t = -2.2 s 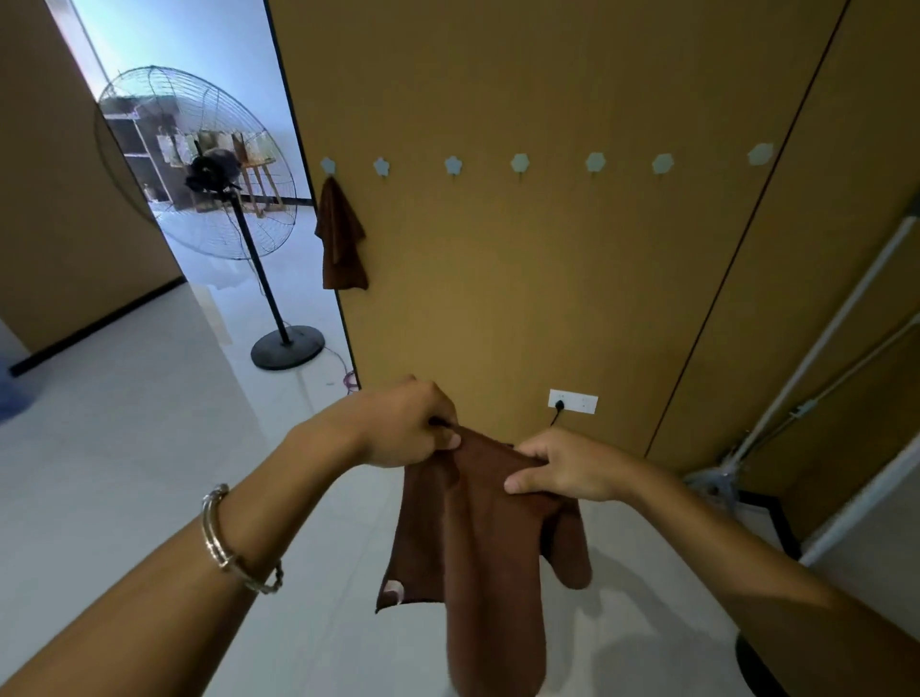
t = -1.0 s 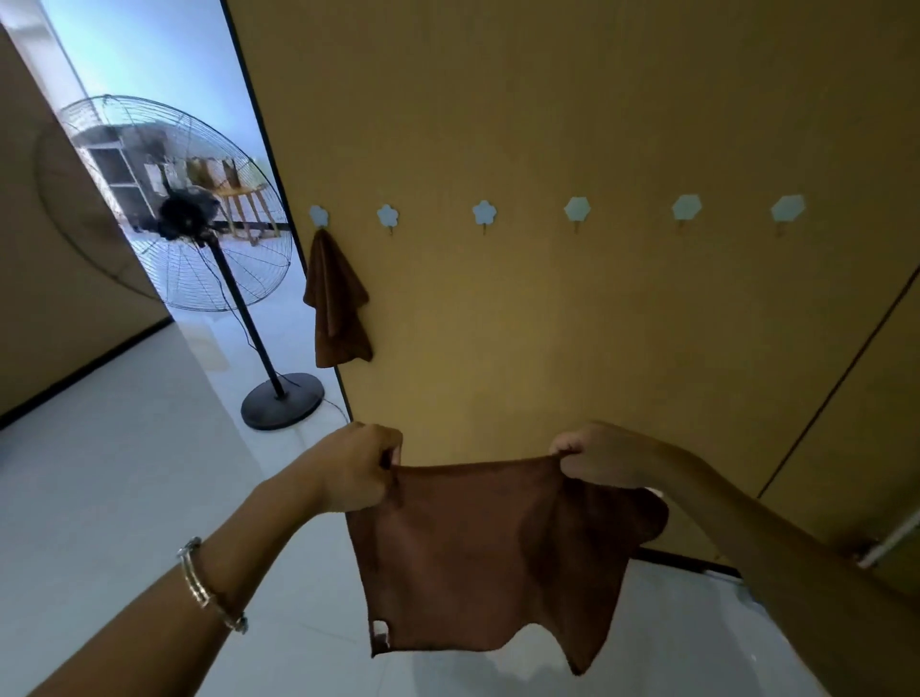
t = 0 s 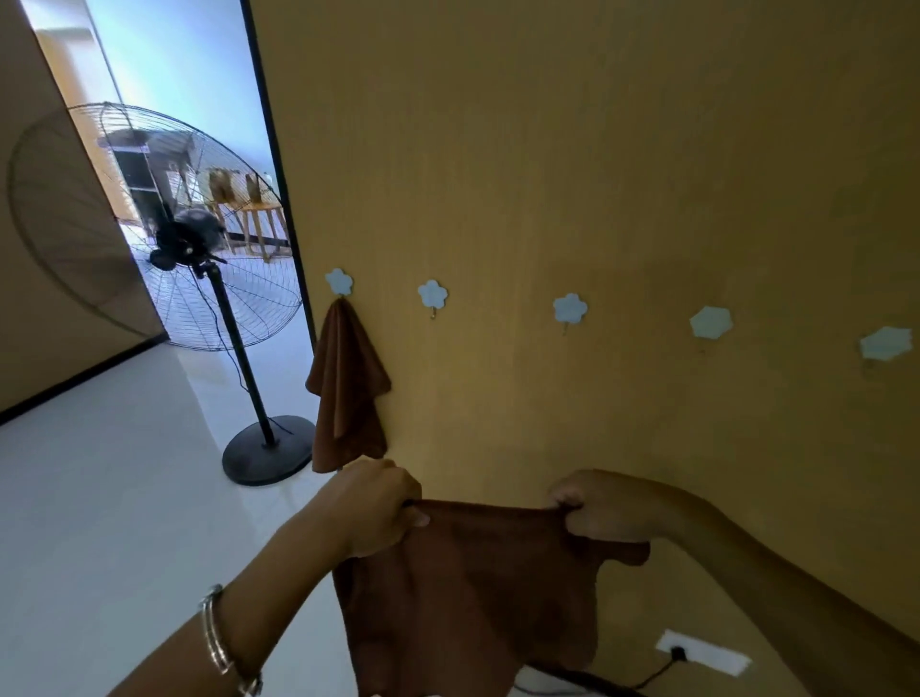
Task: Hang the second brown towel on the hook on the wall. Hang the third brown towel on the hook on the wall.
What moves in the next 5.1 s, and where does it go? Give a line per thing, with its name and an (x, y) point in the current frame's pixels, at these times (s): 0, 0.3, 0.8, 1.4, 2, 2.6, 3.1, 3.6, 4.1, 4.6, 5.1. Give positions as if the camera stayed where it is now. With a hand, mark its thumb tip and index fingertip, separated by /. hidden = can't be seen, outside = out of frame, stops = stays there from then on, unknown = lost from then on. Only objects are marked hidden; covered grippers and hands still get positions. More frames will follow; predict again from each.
brown towel: (467, 589) (489, 522) (453, 497) (450, 439) (454, 423) (458, 445) (458, 458) (466, 459) (471, 443) (442, 424) (442, 424)
left hand: (432, 506)/(420, 497) (402, 424)/(411, 426) (422, 353)/(422, 370) (420, 320)/(423, 319) (419, 289)/(412, 298) (417, 327)/(422, 309) (419, 320)/(433, 313) (421, 333)/(429, 306) (417, 437)/(414, 439) (471, 514)/(488, 508) outside
right hand: (569, 519)/(562, 534) (501, 441)/(498, 459) (465, 373)/(478, 389) (450, 322)/(448, 315) (450, 299)/(436, 299) (444, 326)/(436, 316) (433, 329)/(434, 311) (436, 339)/(431, 313) (414, 437)/(423, 435) (473, 520)/(486, 510) outside

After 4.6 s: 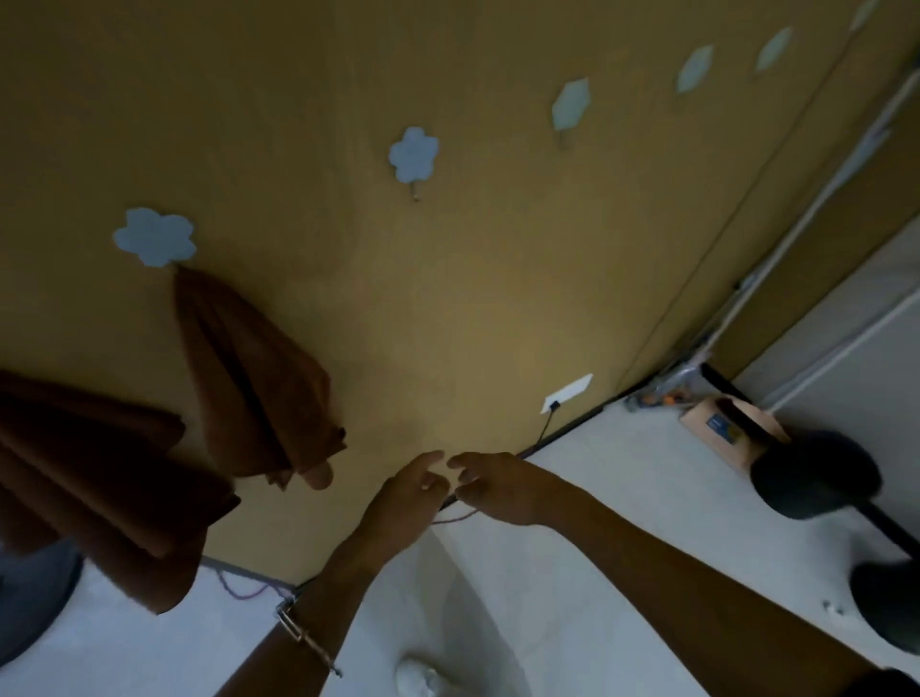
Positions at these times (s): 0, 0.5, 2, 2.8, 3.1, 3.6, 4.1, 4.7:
left hand: (449, 482)/(451, 457) (781, 678)/(767, 629) outside unknown
right hand: (455, 485)/(447, 458) (834, 683)/(799, 628) outside unknown

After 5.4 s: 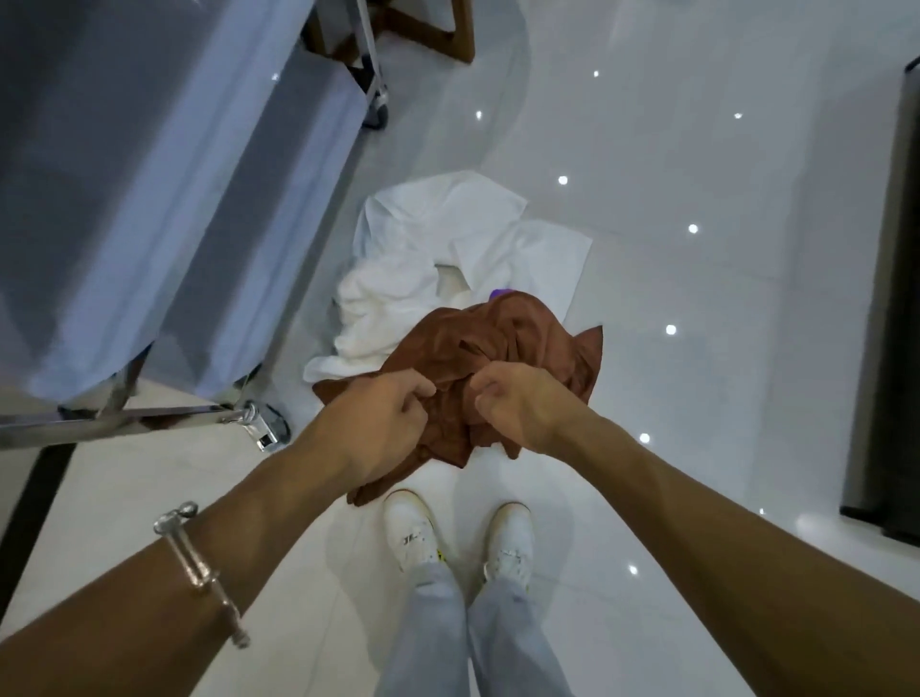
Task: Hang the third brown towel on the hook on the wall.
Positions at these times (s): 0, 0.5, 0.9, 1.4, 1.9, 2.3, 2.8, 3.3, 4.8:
brown towel: (451, 368) (451, 368) (448, 360) (437, 400) (448, 241) hidden hidden hidden hidden
left hand: (419, 393)/(437, 380) (425, 372)/(434, 360) (414, 383)/(423, 375) (419, 376)/(419, 338) (403, 163)/(396, 121) unknown
right hand: (480, 391)/(466, 381) (470, 366)/(469, 372) (473, 356)/(473, 358) (441, 382)/(444, 386) outside unknown

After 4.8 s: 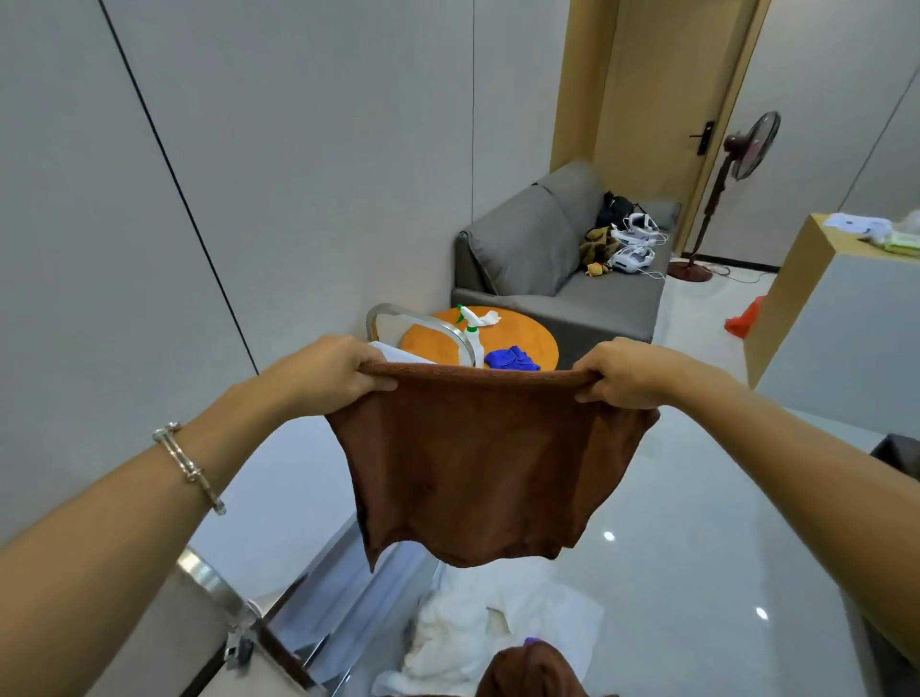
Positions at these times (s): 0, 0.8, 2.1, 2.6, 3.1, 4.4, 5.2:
brown towel: (474, 460) (385, 592) hidden hidden hidden hidden hidden
left hand: (395, 383)/(386, 393) (271, 422)/(295, 449) unknown
right hand: (577, 392)/(567, 397) (454, 553)/(489, 585) unknown

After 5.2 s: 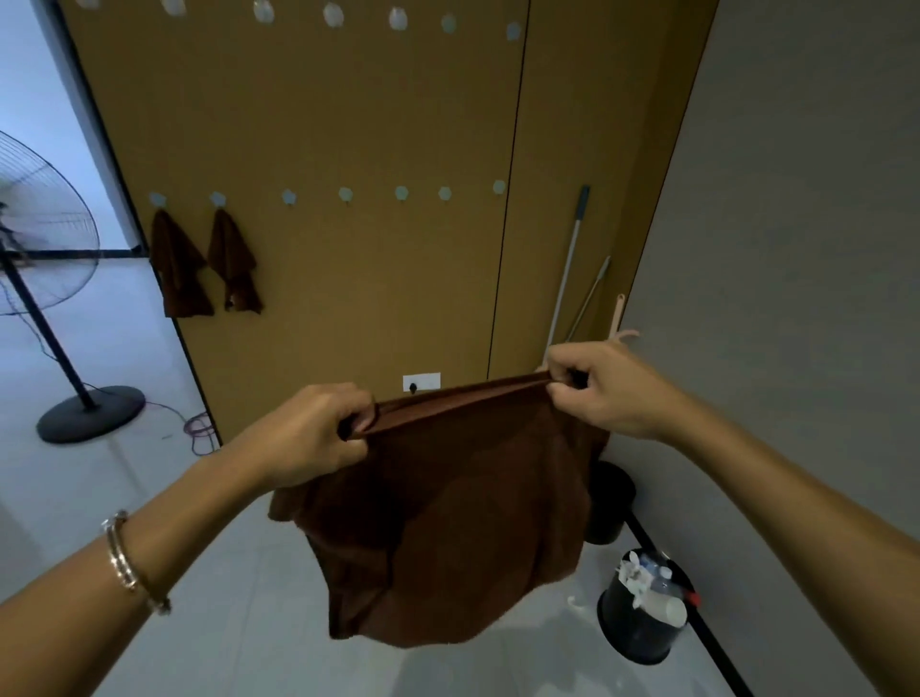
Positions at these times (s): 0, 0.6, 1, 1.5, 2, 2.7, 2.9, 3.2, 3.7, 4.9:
brown towel: (457, 510) (510, 481) (554, 479) (574, 448) (627, 449) (449, 416) (398, 367) (355, 339) (330, 358) (337, 283)
left hand: (362, 442)/(351, 438) (397, 477)/(384, 483) (418, 445)/(409, 451) (446, 412)/(427, 431) (538, 433)/(499, 384) (482, 334)/(465, 358) (415, 279)/(408, 301) (297, 253)/(301, 268) (206, 319)/(209, 328) (299, 283)/(303, 294)
right hand: (547, 390)/(573, 398) (598, 380)/(621, 385) (644, 380)/(641, 377) (657, 365)/(644, 373) (605, 360)/(591, 377) (472, 392)/(459, 385) (430, 395)/(423, 397) (415, 318)/(416, 333) (334, 277)/(348, 291) (325, 233)/(325, 238)

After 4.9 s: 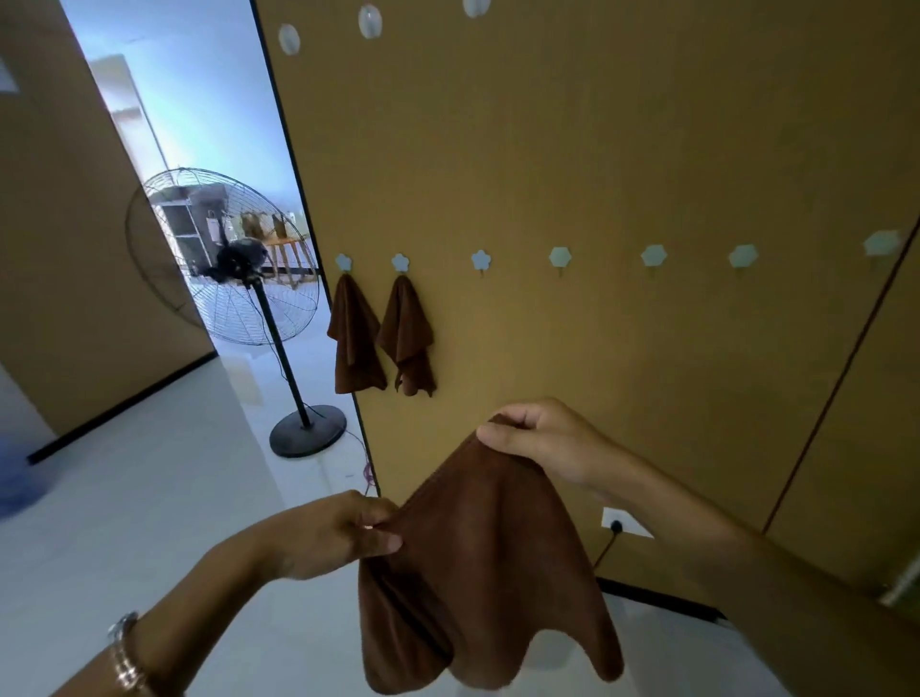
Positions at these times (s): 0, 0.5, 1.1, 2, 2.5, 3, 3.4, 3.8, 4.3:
brown towel: (482, 560) (453, 433) (422, 355) (464, 328) (467, 311) (457, 303) (470, 298) (463, 300) (472, 303)
left hand: (406, 530)/(415, 547) (471, 367)/(467, 373) (430, 284)/(433, 296) (406, 304)/(408, 308) (444, 279)/(436, 286) (438, 272)/(443, 275) (440, 270)/(451, 274) (463, 265)/(445, 274) (461, 267)/(465, 262)
right hand: (475, 431)/(474, 445) (423, 342)/(446, 343) (458, 356)/(450, 358) (489, 288)/(482, 293) (486, 276)/(490, 281) (499, 285)/(504, 286) (503, 269)/(497, 267) (493, 262)/(488, 268) (491, 277)/(485, 277)

